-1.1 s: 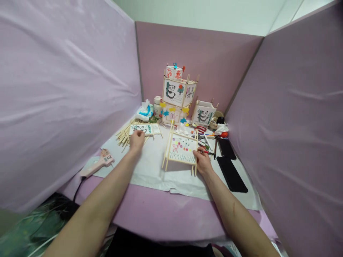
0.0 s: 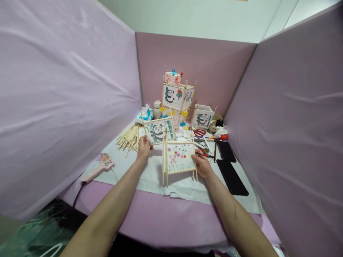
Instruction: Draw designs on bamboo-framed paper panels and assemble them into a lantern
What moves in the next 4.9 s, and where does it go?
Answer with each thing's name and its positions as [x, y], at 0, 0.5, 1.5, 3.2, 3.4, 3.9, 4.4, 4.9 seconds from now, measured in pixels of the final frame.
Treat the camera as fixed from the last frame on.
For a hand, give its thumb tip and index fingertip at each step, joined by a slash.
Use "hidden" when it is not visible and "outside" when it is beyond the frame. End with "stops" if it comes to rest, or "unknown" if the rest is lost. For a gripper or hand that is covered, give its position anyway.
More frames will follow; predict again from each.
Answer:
bamboo-framed panel with colorful flowers: [181, 157] [195, 150] [188, 152] hidden [210, 141] [188, 153] [188, 154] [185, 154]
bamboo-framed panel with panda: [160, 131] [170, 142] hidden hidden hidden hidden hidden hidden
red pen: [204, 154] [213, 153] [208, 154] hidden [226, 152] [205, 144] [204, 145] [206, 149]
left hand: [149, 139]/[149, 138] [163, 147]/[162, 146] [171, 154]/[171, 152] [171, 155]/[171, 151] [171, 155]/[171, 151] [172, 155]/[172, 152] [173, 155]/[174, 152] [177, 163]/[175, 153]
right hand: [192, 155]/[196, 153] [202, 152]/[206, 150] [198, 154]/[203, 150] unknown

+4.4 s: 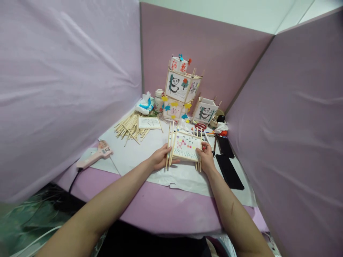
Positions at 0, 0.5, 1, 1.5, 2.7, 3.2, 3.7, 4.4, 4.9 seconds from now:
bamboo-framed panel with colorful flowers: [188, 147] [186, 147] [191, 143] [196, 139] [196, 134] stops
bamboo-framed panel with dotted outline drawing: [149, 123] [149, 123] [149, 123] [149, 123] [150, 120] [158, 136] [175, 150] stops
red pen: [206, 139] [207, 143] [208, 146] [212, 147] [196, 140] [197, 140] [205, 140] [197, 134] [193, 134]
left hand: [174, 147]/[175, 144] [178, 155]/[176, 145] [180, 147]/[176, 142] [184, 136]/[180, 135] [142, 123]/[141, 121] [143, 137]/[143, 131] [160, 150]/[160, 144] [160, 155]/[161, 152] [159, 156]/[161, 153]
right hand: [197, 149]/[202, 144] [193, 150]/[200, 144] [200, 146]/[208, 143] [206, 147]/[212, 143] [194, 143]/[192, 137] [196, 145]/[192, 140] [203, 145]/[200, 140] [200, 135]/[194, 130] [207, 136]/[209, 135]

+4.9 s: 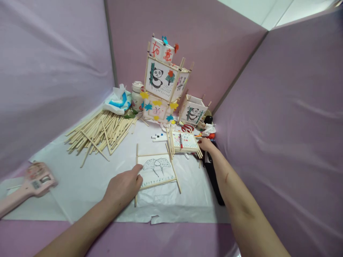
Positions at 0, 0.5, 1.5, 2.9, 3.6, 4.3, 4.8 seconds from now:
white marker: hidden hidden [170, 174] [172, 184] [171, 184] [170, 183] [167, 186]
left hand: [137, 176]/[140, 169] [138, 181]/[142, 174] [143, 166]/[149, 164] [151, 171]/[150, 164] stops
right hand: [195, 141]/[197, 139] [202, 143]/[201, 137] [158, 172]/[160, 172] [156, 181]/[158, 184] [155, 179]/[157, 184] [154, 181]/[156, 186] [152, 186]/[154, 190]

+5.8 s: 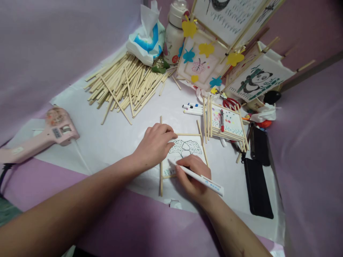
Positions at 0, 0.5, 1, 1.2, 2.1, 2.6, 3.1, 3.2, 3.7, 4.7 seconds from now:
white marker: [197, 177] [197, 177] [207, 180] [210, 180] [209, 179] [208, 179] [206, 178] [209, 179] [208, 178] [203, 175]
right hand: [178, 166]/[177, 169] [179, 166]/[178, 171] [187, 168]/[190, 178] [189, 168]/[192, 177] [187, 168]/[190, 176] [187, 167]/[189, 176] [186, 167]/[189, 176] [187, 167]/[190, 176] [187, 167]/[191, 177] [185, 163]/[185, 169]

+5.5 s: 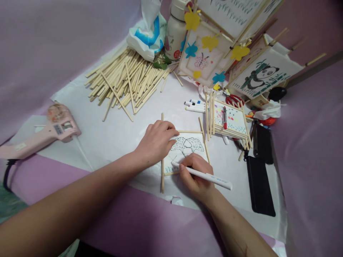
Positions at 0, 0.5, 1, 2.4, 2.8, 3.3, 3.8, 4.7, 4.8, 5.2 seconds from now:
white marker: [202, 175] [201, 178] [201, 177] [207, 165] [205, 164] [203, 165] [203, 163] [207, 165] [208, 166] [205, 166]
right hand: [181, 165]/[183, 172] [178, 169]/[180, 175] [179, 167]/[181, 174] [186, 157]/[188, 162] [185, 157]/[186, 162] [183, 157]/[184, 161] [183, 156]/[185, 160] [187, 157]/[189, 162] stops

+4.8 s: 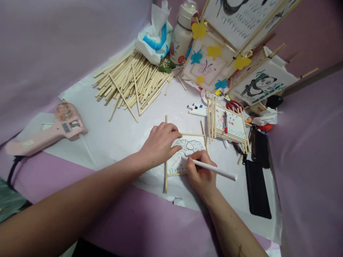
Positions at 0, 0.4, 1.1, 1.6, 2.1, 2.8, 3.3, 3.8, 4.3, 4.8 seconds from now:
white marker: [210, 168] [207, 167] [223, 174] [203, 169] [199, 168] [198, 168] [197, 168] stops
right hand: [190, 159]/[192, 164] [188, 159]/[189, 164] [195, 158]/[198, 160] [184, 159]/[185, 166] [183, 159]/[183, 166] [181, 160]/[182, 167] [179, 161]/[180, 167] [178, 160]/[179, 167] [178, 159]/[178, 166] [178, 157]/[178, 164]

